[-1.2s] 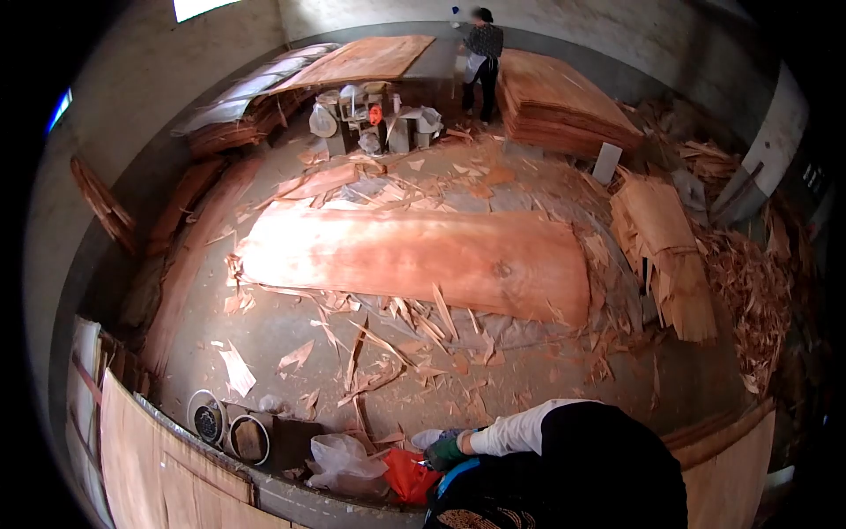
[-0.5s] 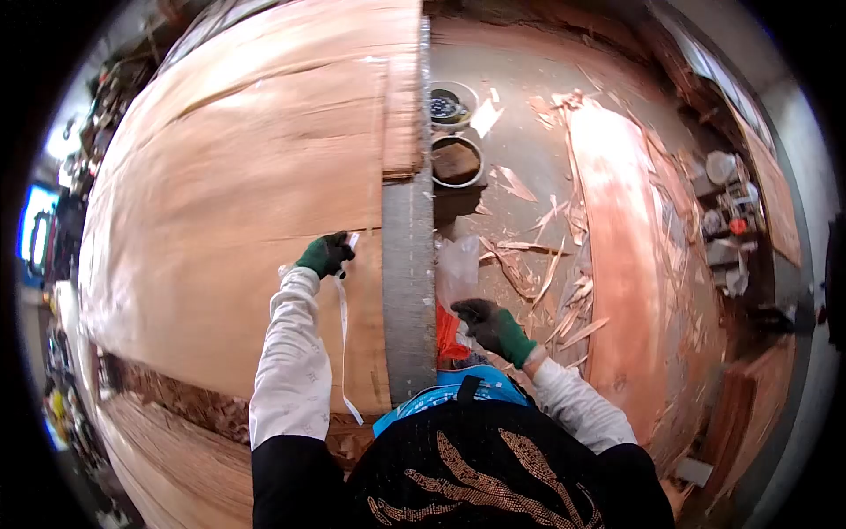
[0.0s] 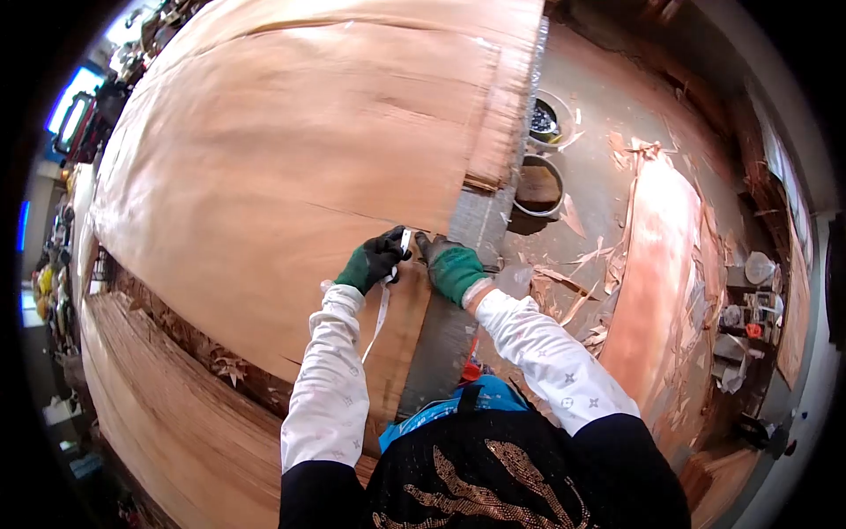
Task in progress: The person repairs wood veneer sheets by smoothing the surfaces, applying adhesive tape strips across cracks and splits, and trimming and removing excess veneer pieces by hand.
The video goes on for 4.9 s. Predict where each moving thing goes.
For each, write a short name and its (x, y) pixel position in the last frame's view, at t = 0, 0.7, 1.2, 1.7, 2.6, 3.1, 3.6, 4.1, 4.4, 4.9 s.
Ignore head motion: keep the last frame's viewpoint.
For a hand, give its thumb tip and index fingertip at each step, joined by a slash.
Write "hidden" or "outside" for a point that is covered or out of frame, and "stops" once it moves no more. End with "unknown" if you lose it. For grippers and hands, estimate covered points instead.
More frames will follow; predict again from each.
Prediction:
long white tape strip: (383, 304) (389, 288) (390, 285) (389, 259) (365, 288) (392, 270) (386, 290) (387, 299) (386, 299) (324, 354)
dark-handled utility knife: (486, 268) (492, 262) (473, 227) (474, 229) (473, 230) (474, 233) (473, 232) stops
left hand: (398, 252)/(402, 238) (407, 227)/(404, 235) (400, 231)/(404, 233) (399, 261)/(383, 249) (329, 326)/(308, 312) (389, 256)/(390, 256) (390, 259)/(391, 244) (391, 263)/(392, 245) (391, 261)/(391, 242) (384, 270)/(382, 269)
right hand: (436, 258)/(425, 233) (436, 261)/(421, 235) (417, 236)/(407, 216) (416, 233)/(408, 217) (420, 235)/(407, 218) (418, 232)/(407, 215) (418, 236)/(406, 218) (414, 239)/(404, 221) (418, 245)/(403, 226) (418, 252)/(399, 236)

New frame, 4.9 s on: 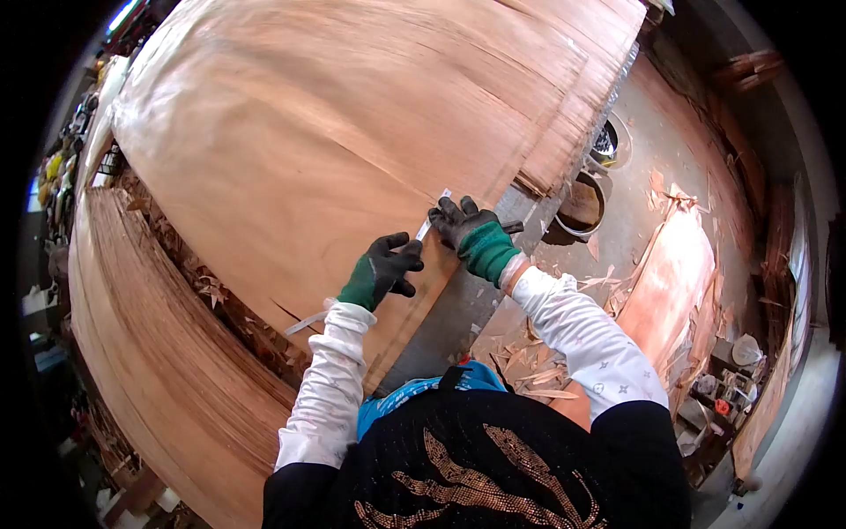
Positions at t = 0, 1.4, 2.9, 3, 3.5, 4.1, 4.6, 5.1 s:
long white tape strip: (322, 316) (364, 187) (312, 407) (303, 397) (305, 356) (304, 330) (305, 337) (282, 318)
dark-handled utility knife: (510, 227) (457, 189) hidden hidden hidden hidden (374, 338) (440, 313)
left hand: (413, 247)/(408, 242) (346, 186)/(337, 187) (295, 408)/(275, 387) (294, 402)/(269, 369) (298, 370)/(305, 360) (299, 345)/(296, 323) (297, 345)/(294, 335) (276, 330)/(279, 324)
right hand: (450, 235)/(435, 212) (398, 192)/(384, 173) (310, 351)/(314, 349) (304, 357)/(309, 354) (311, 334)/(315, 333) (311, 310)/(311, 301) (321, 340)/(312, 318) (372, 287)/(372, 277)

